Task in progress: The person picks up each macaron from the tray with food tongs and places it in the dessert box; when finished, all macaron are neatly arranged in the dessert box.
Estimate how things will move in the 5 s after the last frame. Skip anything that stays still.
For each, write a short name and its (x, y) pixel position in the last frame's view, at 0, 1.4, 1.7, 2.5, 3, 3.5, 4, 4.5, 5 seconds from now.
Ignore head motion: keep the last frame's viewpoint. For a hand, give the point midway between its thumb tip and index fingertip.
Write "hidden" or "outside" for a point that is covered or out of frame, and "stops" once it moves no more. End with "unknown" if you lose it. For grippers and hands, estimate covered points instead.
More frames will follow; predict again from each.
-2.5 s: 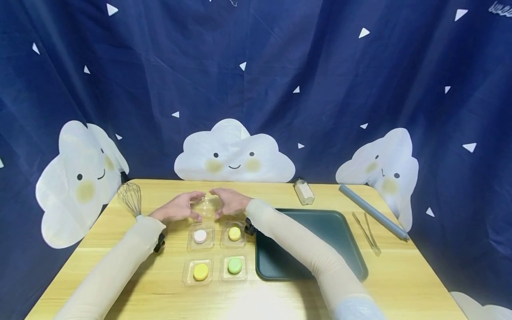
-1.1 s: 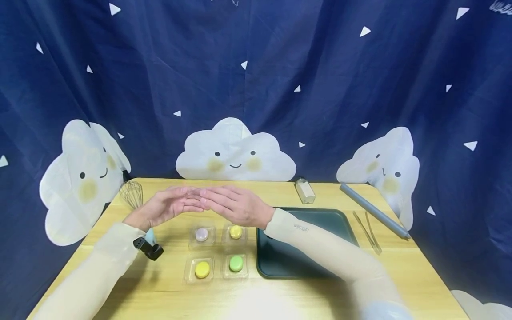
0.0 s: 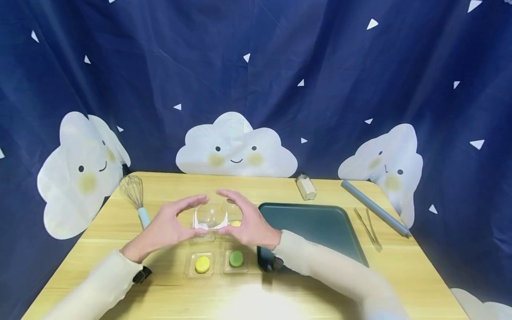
clear plastic dome lid: (211, 216) (202, 261) stops
left hand: (204, 216) (196, 261) (195, 261) (196, 257) (197, 259) (195, 260) (196, 260) (194, 260) (192, 257)
right hand: (215, 212) (200, 262) (199, 262) (199, 257) (200, 259) (199, 261) (198, 260) stops

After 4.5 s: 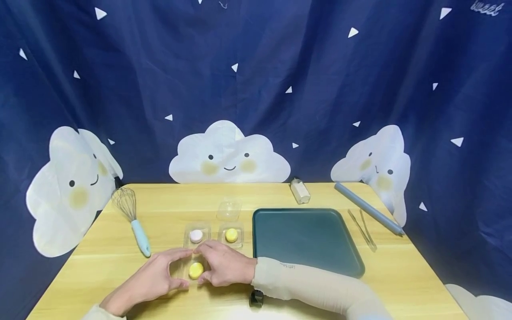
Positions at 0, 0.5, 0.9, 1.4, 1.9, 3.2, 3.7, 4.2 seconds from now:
clear plastic dome lid: (229, 211) (229, 211) (229, 211) (229, 211) (229, 211) (232, 204) (235, 191) (229, 196)
left hand: (189, 269) (187, 266) (179, 221) (203, 176) (219, 193) (227, 201) (225, 185) (221, 191)
right hand: (193, 269) (191, 266) (202, 220) (230, 178) (239, 194) (235, 203) (238, 191) (235, 200)

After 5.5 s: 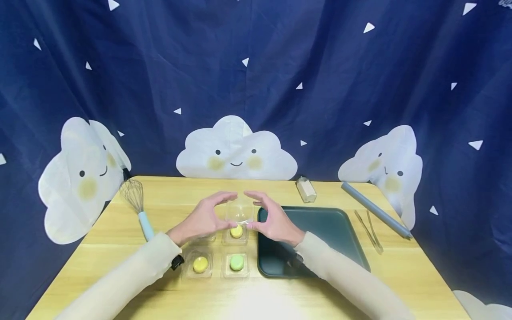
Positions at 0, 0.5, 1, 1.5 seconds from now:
clear plastic dome lid: (241, 212) (240, 239) (237, 259) (237, 262)
left hand: (235, 210) (235, 238) (231, 258) (231, 262)
right hand: (244, 210) (243, 240) (240, 261) (238, 264)

